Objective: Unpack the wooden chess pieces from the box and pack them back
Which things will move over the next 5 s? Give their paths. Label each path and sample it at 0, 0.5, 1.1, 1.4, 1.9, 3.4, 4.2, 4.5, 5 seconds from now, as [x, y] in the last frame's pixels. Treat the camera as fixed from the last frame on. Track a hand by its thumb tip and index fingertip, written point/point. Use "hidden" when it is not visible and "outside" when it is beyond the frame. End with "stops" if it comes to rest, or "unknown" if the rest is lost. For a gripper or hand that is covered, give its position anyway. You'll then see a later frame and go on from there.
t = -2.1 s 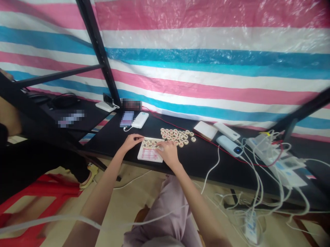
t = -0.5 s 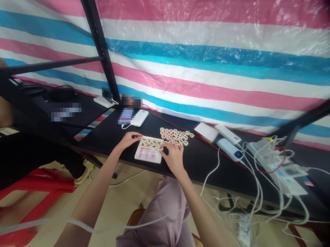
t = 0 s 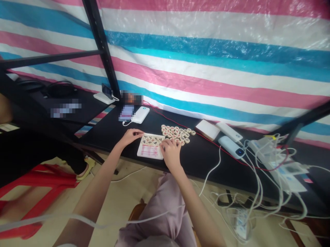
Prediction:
round wooden chess piece, black character: [193, 132] [193, 132] [182, 148] [144, 147] [141, 148] [141, 145] stops
round wooden chess piece, black character: hidden hidden hidden hidden hidden [189, 131] [189, 131] [191, 135] [187, 142]
right hand: [162, 145]/[160, 147] [194, 137]/[191, 130] [181, 148]/[181, 147] [144, 150]/[145, 150] [143, 149]/[141, 151] [154, 149]/[155, 148] [189, 136]/[186, 129] [193, 138]/[191, 137] [187, 142]/[188, 143]

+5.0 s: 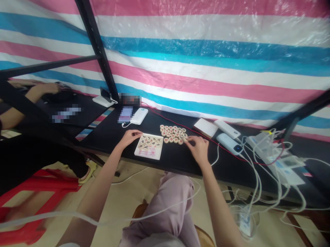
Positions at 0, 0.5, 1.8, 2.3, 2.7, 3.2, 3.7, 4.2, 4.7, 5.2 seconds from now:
round wooden chess piece, black character: [185, 140] [152, 148] stops
round wooden chess piece, black character: hidden hidden [187, 147] [158, 149] stops
round wooden chess piece, black character: hidden hidden hidden hidden [184, 130] [184, 129] [187, 140] [143, 150] [140, 151] [137, 150]
right hand: [185, 140]/[186, 142] [152, 151]/[154, 151] [187, 147]/[185, 144] [157, 150]/[157, 148] [158, 150]/[158, 153] [187, 133]/[182, 128] [188, 140]/[188, 139] [143, 153]/[144, 150] [139, 153]/[136, 154] [185, 135]/[180, 132]

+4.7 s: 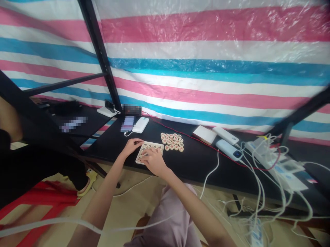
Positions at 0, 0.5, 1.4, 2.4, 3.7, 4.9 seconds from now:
round wooden chess piece, black character: hidden [182, 141] [149, 160] [143, 160] stops
round wooden chess piece, black character: hidden hidden hidden [183, 144] [151, 162] [148, 162]
round wooden chess piece, black character: hidden hidden hidden hidden [178, 137] [197, 150]
right hand: [141, 160]/[138, 161] [185, 142]/[180, 139] [147, 159]/[149, 160] [187, 150]/[183, 144] [151, 163]/[152, 165] [198, 150]/[197, 150]

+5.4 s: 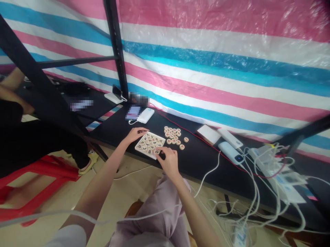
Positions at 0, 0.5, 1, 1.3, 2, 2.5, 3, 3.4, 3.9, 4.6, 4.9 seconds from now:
shallow white square box: [150, 145] [150, 145] [150, 145] [150, 145] [161, 145] [169, 142] stops
round wooden chess piece, black character: [157, 152] [156, 153] [184, 145] stops
round wooden chess piece, red character: [182, 147] [182, 147] [182, 147] [183, 145] [185, 149] [185, 145] [162, 133] stops
round wooden chess piece, red character: hidden hidden hidden hidden hidden hidden [191, 145] [190, 144] [192, 153] [167, 135] [168, 134]
left hand: [147, 133]/[148, 131] [147, 133]/[148, 132] [147, 133]/[148, 132] [146, 132]/[146, 132] [154, 132]/[156, 134] [161, 129]/[162, 132] [161, 130]/[162, 133] stops
right hand: [157, 153]/[156, 151] [157, 154]/[155, 155] [156, 156]/[154, 154] [181, 149]/[180, 145] [187, 150]/[186, 152] [186, 145]/[186, 145] [162, 134]/[164, 134] [182, 139]/[181, 135] [192, 153]/[192, 153] [166, 135]/[168, 136] [175, 134]/[173, 132]

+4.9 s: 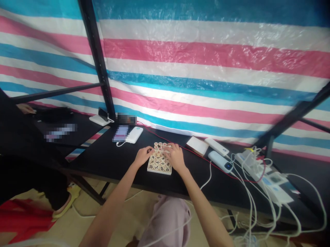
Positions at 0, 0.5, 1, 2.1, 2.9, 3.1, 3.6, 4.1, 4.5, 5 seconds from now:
round wooden chess piece, red character: [180, 162] [181, 164] [179, 166] [164, 153] stops
round wooden chess piece, red character: [178, 154] [178, 154] [178, 154] [181, 158] [170, 152] stops
round wooden chess piece, red character: [174, 158] [174, 158] [174, 158] [174, 158] [175, 158] [175, 158] [176, 161] [159, 158] [154, 157] [154, 156]
right hand: [165, 152]/[164, 150] [182, 167]/[179, 166] [178, 165]/[177, 163] [181, 158]/[179, 156] [172, 153]/[171, 153] [177, 159]/[175, 156] [176, 162]/[177, 162] [159, 159]/[160, 157] [154, 159]/[154, 159] [176, 150]/[173, 144]

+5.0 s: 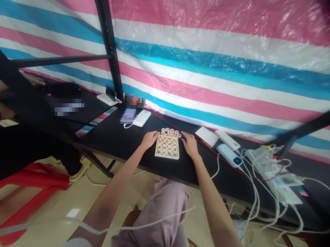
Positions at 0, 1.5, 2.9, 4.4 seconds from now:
round wooden chess piece, red character: [180, 135] [167, 144] [164, 146] [164, 146]
left hand: [159, 134]/[157, 141] [159, 135]/[158, 140] [161, 142]/[161, 137] [160, 140]/[160, 136]
right hand: [184, 140]/[180, 134] [168, 142]/[168, 142] [181, 144]/[182, 142] [179, 147]/[179, 147]

